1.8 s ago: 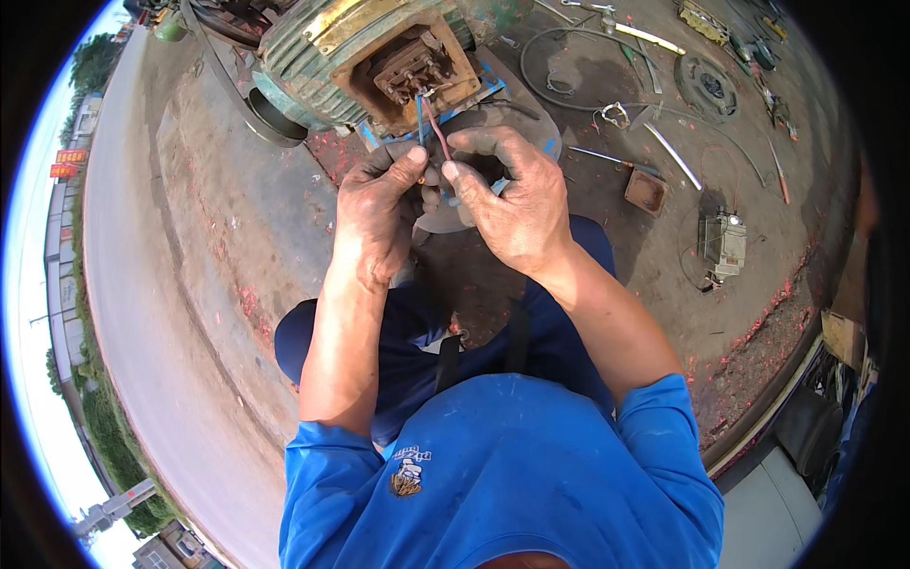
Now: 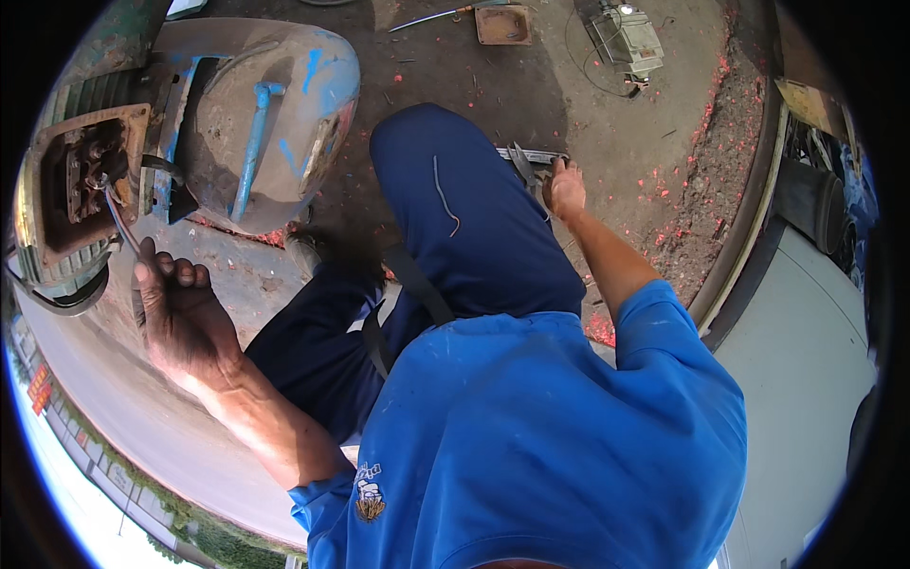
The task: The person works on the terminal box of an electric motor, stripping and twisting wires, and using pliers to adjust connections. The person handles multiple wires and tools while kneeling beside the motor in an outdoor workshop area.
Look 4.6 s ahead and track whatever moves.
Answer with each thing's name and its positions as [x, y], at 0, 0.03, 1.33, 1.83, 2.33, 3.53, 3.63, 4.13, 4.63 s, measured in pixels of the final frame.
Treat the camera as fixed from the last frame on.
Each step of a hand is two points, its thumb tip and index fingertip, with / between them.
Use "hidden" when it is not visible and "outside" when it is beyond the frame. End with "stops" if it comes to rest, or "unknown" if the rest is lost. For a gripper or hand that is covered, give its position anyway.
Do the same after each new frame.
red and blue motor wires: [122, 223] [117, 226] [138, 217] [134, 227] [139, 211] [97, 238] stops
large metal scissors: [530, 176] [528, 176] hidden [568, 162] [213, 253] [419, 121] [518, 89] [535, 166] [533, 163]
left hand: [133, 278]/[145, 243] [131, 279]/[144, 247] [177, 247]/[195, 228] [169, 252]/[188, 232] [181, 235]/[200, 224] [179, 301]/[196, 274] [183, 292]/[203, 260] [229, 233]/[269, 208] [323, 226]/[358, 171]
right hand: [549, 182]/[554, 166] [548, 185]/[554, 168] [561, 179]/[572, 173] [566, 160]/[569, 157] [292, 246]/[297, 176] [448, 135]/[420, 99] [510, 116]/[500, 83] [531, 185]/[542, 165] [545, 174]/[545, 165]

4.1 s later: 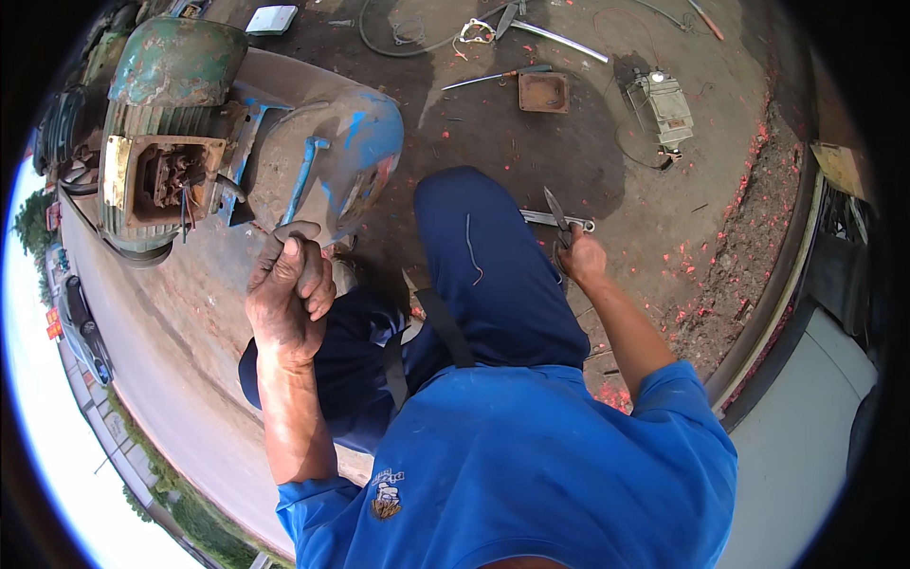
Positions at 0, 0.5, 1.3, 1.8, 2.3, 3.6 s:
large metal scissors: [564, 232] [562, 229] [556, 223] [556, 223] [548, 216] [510, 106]
left hand: [283, 238]/[314, 228] [346, 248]/[376, 215] [340, 276]/[351, 273] [346, 183]/[370, 213] [416, 212]/[422, 237] [522, 368]/[524, 388]
right hand: [561, 250]/[574, 232] [575, 241]/[577, 233] [500, 85]/[508, 80] [425, 183]/[424, 165] [548, 222]/[551, 211] [643, 132]/[669, 97]

